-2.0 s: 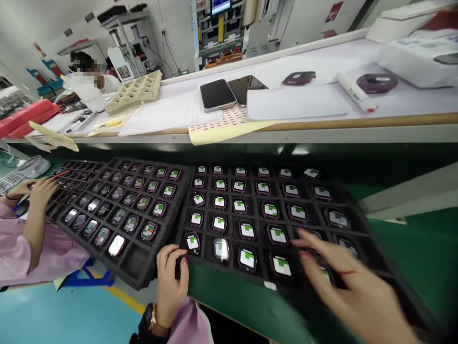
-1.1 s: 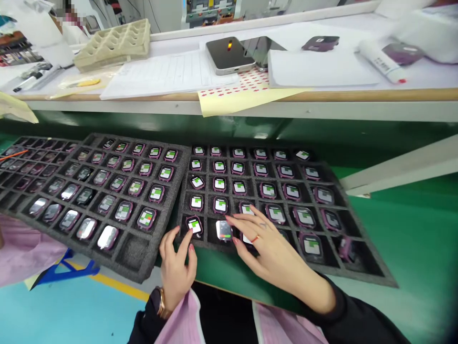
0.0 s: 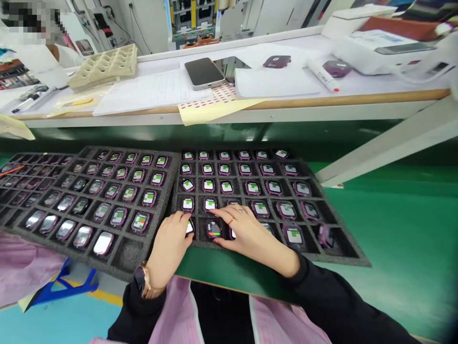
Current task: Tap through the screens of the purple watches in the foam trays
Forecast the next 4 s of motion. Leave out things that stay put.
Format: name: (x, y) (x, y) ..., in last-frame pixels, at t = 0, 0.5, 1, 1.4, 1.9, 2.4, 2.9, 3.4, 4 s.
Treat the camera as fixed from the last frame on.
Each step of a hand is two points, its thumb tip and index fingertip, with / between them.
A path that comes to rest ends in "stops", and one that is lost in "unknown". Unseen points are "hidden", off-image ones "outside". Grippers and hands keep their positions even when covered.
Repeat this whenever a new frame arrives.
left hand: (188, 232)/(191, 217) (184, 242)/(177, 218) (191, 236)/(180, 211) (197, 234)/(188, 212) (189, 238)/(183, 218) (189, 249)/(175, 229) (190, 245)/(177, 227) stops
right hand: (219, 237)/(210, 212) (199, 242)/(184, 220) (217, 227)/(204, 207) (225, 243)/(211, 220) (212, 240)/(202, 212) (193, 244)/(180, 220) (261, 238)/(253, 218) (263, 237)/(247, 224) (292, 242)/(275, 227)

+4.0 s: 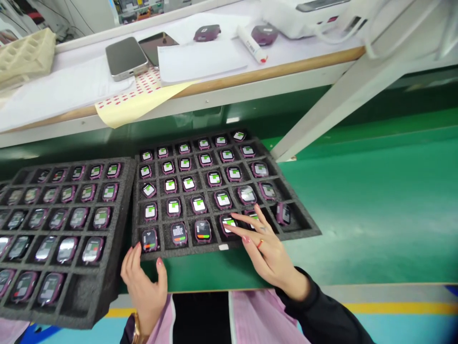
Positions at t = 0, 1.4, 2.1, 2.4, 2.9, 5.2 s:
right hand: (245, 237)/(226, 227) (285, 225)/(267, 211) (297, 237)/(274, 224) (313, 228)/(298, 212) (287, 212)/(293, 195) (307, 193)/(284, 179)

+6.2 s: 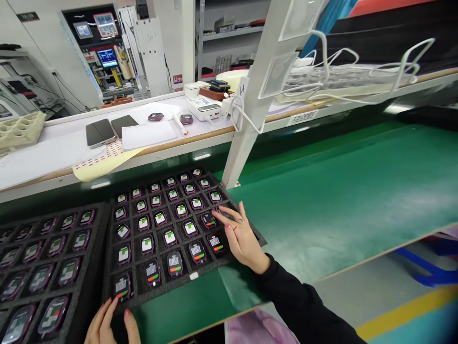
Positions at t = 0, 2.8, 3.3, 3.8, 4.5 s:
left hand: (126, 308)/(115, 296) (115, 310)/(98, 294) (106, 325)/(98, 298) stops

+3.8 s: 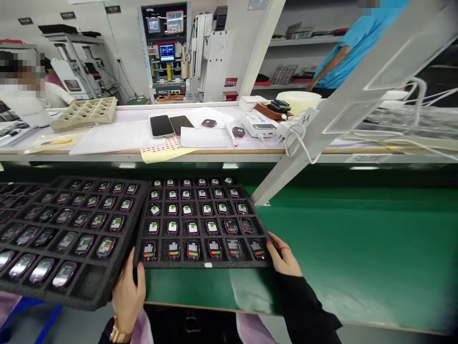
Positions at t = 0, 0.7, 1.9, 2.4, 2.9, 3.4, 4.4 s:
black foam tray of watches: (200, 218) (201, 217) (201, 227) (204, 226) (203, 227) (201, 228) (196, 228)
left hand: (138, 264)/(133, 248) (138, 265)/(133, 248) (133, 265)/(131, 256) (144, 242)/(139, 232) (142, 246)/(137, 234) (142, 257)/(141, 240) (144, 258)/(144, 240)
right hand: (267, 240)/(265, 234) (269, 243)/(265, 234) (279, 256)/(275, 249) (252, 247)/(257, 234) (226, 252)/(220, 232) (220, 253)/(210, 234) (179, 253)/(168, 238)

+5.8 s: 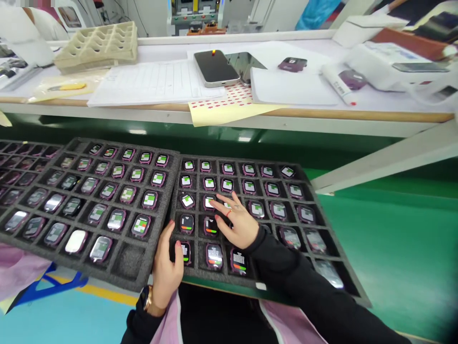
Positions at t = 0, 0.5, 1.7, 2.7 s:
black foam tray of watches: (247, 216) (246, 216) (244, 216) (258, 218)
left hand: (176, 243)/(174, 224) (175, 243)/(174, 226) (174, 245)/(174, 227) (191, 218)/(179, 201)
right hand: (219, 214)/(208, 203) (211, 208)/(200, 199) (205, 206)/(193, 192) (244, 214)/(226, 207)

